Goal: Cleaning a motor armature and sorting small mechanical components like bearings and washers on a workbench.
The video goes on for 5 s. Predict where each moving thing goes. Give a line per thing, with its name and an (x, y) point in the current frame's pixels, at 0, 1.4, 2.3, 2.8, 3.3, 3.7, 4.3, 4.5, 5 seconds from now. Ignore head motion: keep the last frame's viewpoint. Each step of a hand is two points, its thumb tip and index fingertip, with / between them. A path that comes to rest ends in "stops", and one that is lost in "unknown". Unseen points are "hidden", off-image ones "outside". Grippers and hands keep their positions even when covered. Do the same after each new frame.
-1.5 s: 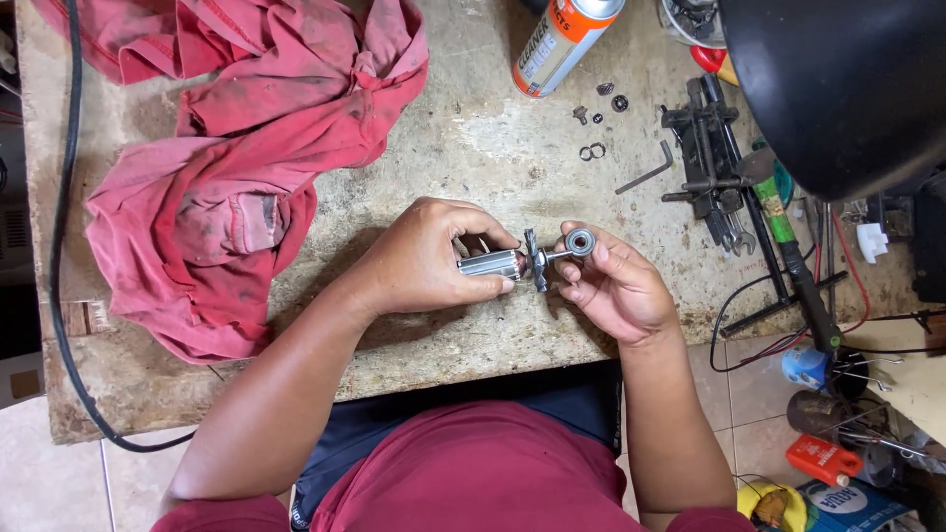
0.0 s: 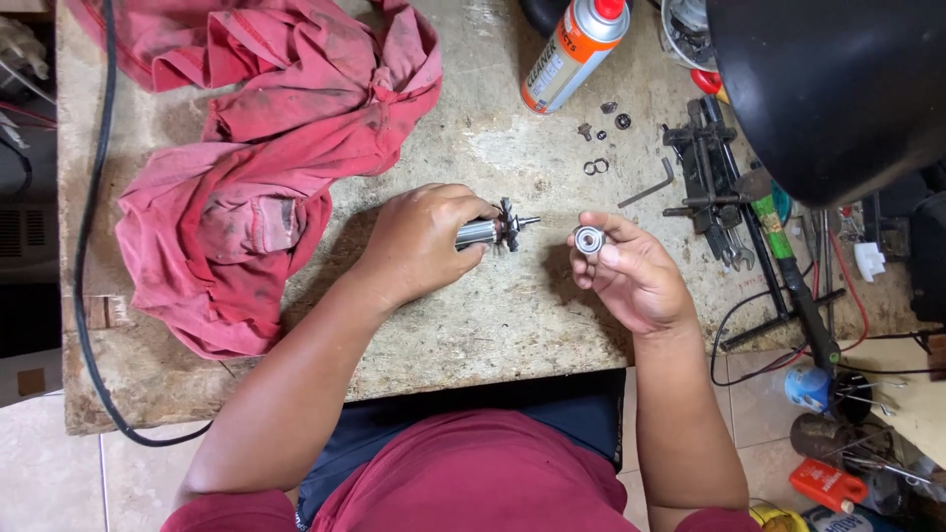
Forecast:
silver ball bearing: (588, 239) (464, 165) (486, 194) (484, 197) (485, 197) (495, 189) (559, 154) (548, 161) (557, 159)
left hand: (477, 248)/(488, 217) (471, 178)/(431, 123) (487, 201)/(456, 140) (481, 207)/(456, 147) (484, 204)/(455, 150) (486, 198)/(455, 147) (463, 196)/(466, 172) (475, 251)/(479, 211) (484, 247)/(484, 207)
right hand: (601, 254)/(584, 218) (479, 227)/(485, 152) (486, 206)/(490, 163) (488, 205)/(493, 174) (489, 207)/(494, 174) (496, 197)/(504, 163) (551, 172)/(560, 130) (545, 178)/(547, 141) (548, 177)/(552, 139)

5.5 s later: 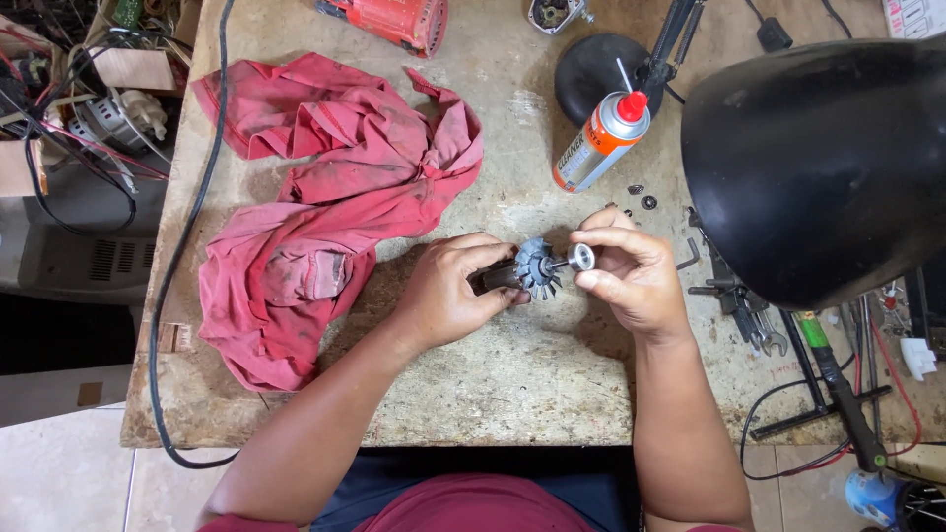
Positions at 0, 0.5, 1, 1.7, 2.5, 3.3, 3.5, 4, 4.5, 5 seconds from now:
motor armature with fan: (511, 272) (512, 273) (519, 268) (521, 274) (506, 257) (499, 256) (496, 258) stops
silver ball bearing: (581, 257) (555, 268) (549, 278) (544, 288) (550, 260) stops
left hand: (516, 294)/(521, 256) (520, 294)/(523, 252) (512, 281)/(525, 249) (515, 279)/(537, 249) (497, 250)/(510, 239) (491, 252)/(506, 240) (490, 252)/(504, 240) (485, 251)/(500, 250) stops
right hand: (574, 278)/(577, 234) (548, 294)/(554, 249) (539, 292)/(552, 257) (541, 312)/(556, 261) (546, 269)/(551, 246) (546, 274)/(555, 226) (547, 271)/(549, 244) (558, 245)/(546, 260) (555, 250)/(543, 253) (547, 269)/(540, 245)

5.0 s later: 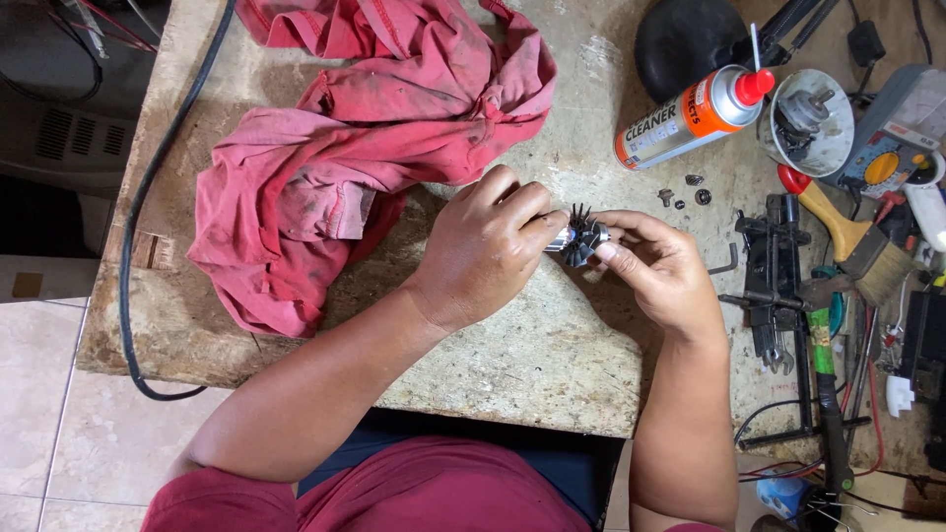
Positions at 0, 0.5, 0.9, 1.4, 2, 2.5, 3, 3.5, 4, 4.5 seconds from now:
motor armature with fan: (562, 236) (559, 233) (568, 224) (567, 234) (563, 208) (564, 231) (567, 227) (567, 214) (567, 211) (565, 222)
silver ball bearing: (603, 236) (605, 233) (611, 236) (607, 246) (587, 216) (600, 246) (596, 239) (589, 227) (585, 225) (608, 242)
left hand: (542, 222)/(555, 222) (533, 236)/(561, 216) (556, 237)/(567, 205) (553, 237)/(576, 217) (555, 209)/(561, 201) (561, 228)/(583, 202) (567, 227)/(589, 193) (567, 218)/(575, 197) (570, 213)/(567, 202) (544, 225)/(576, 200)
right hand: (597, 250)/(592, 222) (589, 261)/(606, 206) (586, 257)/(630, 201) (552, 290)/(610, 199) (559, 288)/(610, 207) (549, 293)/(608, 201) (550, 295)/(609, 201) (561, 291)/(611, 208) (565, 287)/(611, 217) (582, 250)/(610, 213)

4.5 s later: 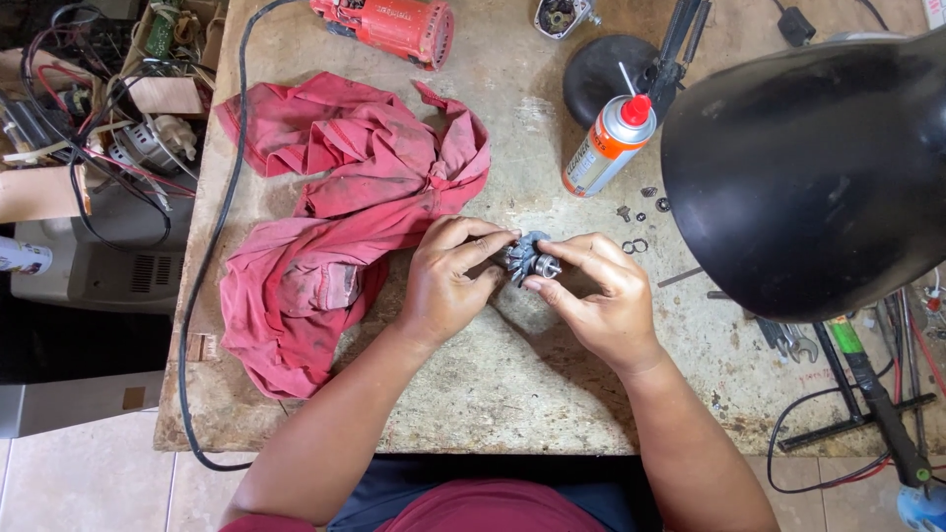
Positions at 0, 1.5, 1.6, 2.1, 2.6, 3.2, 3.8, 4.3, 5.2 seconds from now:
motor armature with fan: (514, 257) (501, 245) (502, 244) (502, 245) (501, 245) (506, 255) (503, 252) (496, 243) (496, 262)
silver ball bearing: (547, 266) (567, 252) (566, 251) (563, 251) (568, 243) (546, 259) (556, 254) stops
left hand: (500, 263)/(514, 237) (488, 264)/(493, 229) (489, 264)/(494, 230) (488, 263)/(494, 231) (488, 264)/(494, 233) (492, 270)/(503, 238) (492, 267)/(501, 239) (486, 256)/(487, 227) (486, 285)/(493, 250)
right hand: (528, 278)/(541, 242) (559, 278)/(568, 234) (561, 276)/(570, 232) (561, 274)/(570, 232) (560, 264)/(567, 222) (544, 279)/(551, 244) (548, 273)/(559, 238) (555, 273)/(571, 233) (554, 274)/(565, 232)

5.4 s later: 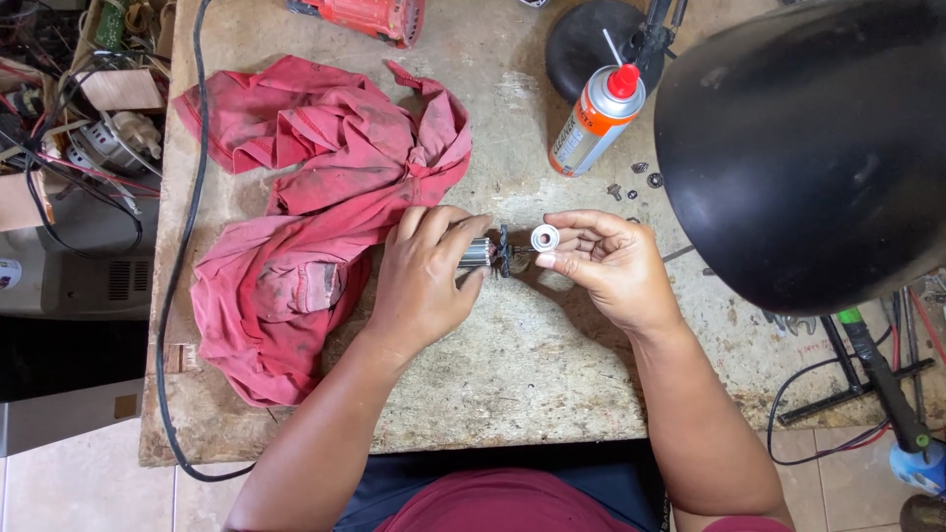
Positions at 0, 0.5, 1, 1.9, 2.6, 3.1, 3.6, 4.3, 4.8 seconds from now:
silver ball bearing: (544, 238) (529, 258) (529, 270) (527, 273) (528, 277) stops
left hand: (479, 277)/(487, 224) (520, 270)/(522, 241) (529, 281)/(526, 252) (526, 282)/(525, 255) (528, 283)/(520, 260) (531, 283)/(521, 260) (533, 286)/(527, 254) stops
right hand: (538, 262)/(546, 218) (535, 278)/(532, 241) (542, 270)/(534, 257) (541, 264)/(526, 258) (545, 260)/(512, 272) (545, 262)/(512, 270) (545, 263)/(506, 275) (539, 262)/(500, 285) (537, 260)/(501, 288)

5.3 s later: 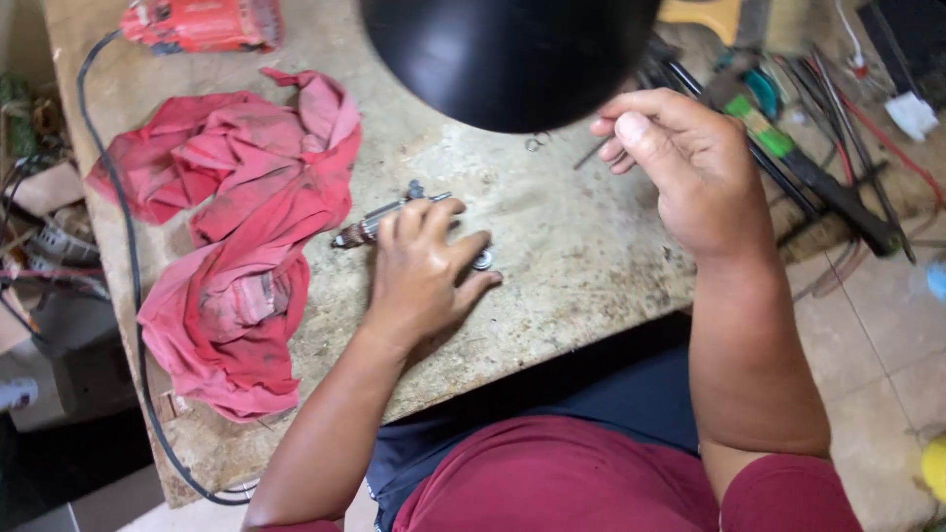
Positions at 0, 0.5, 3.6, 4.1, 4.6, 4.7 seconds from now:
silver ball bearing: (482, 260) (574, 300) hidden hidden hidden hidden
clear plastic parts drawer with blue boxes: hidden hidden (598, 179) (622, 192) (685, 252) (728, 273)
left hand: (498, 279)/(483, 241) (573, 260)/(589, 246) unknown
right hand: (627, 121)/(599, 115) (749, 444)/(732, 445) (601, 181)/(592, 191) (619, 214)/(620, 217) (696, 278)/(691, 287) (735, 306)/(735, 313)

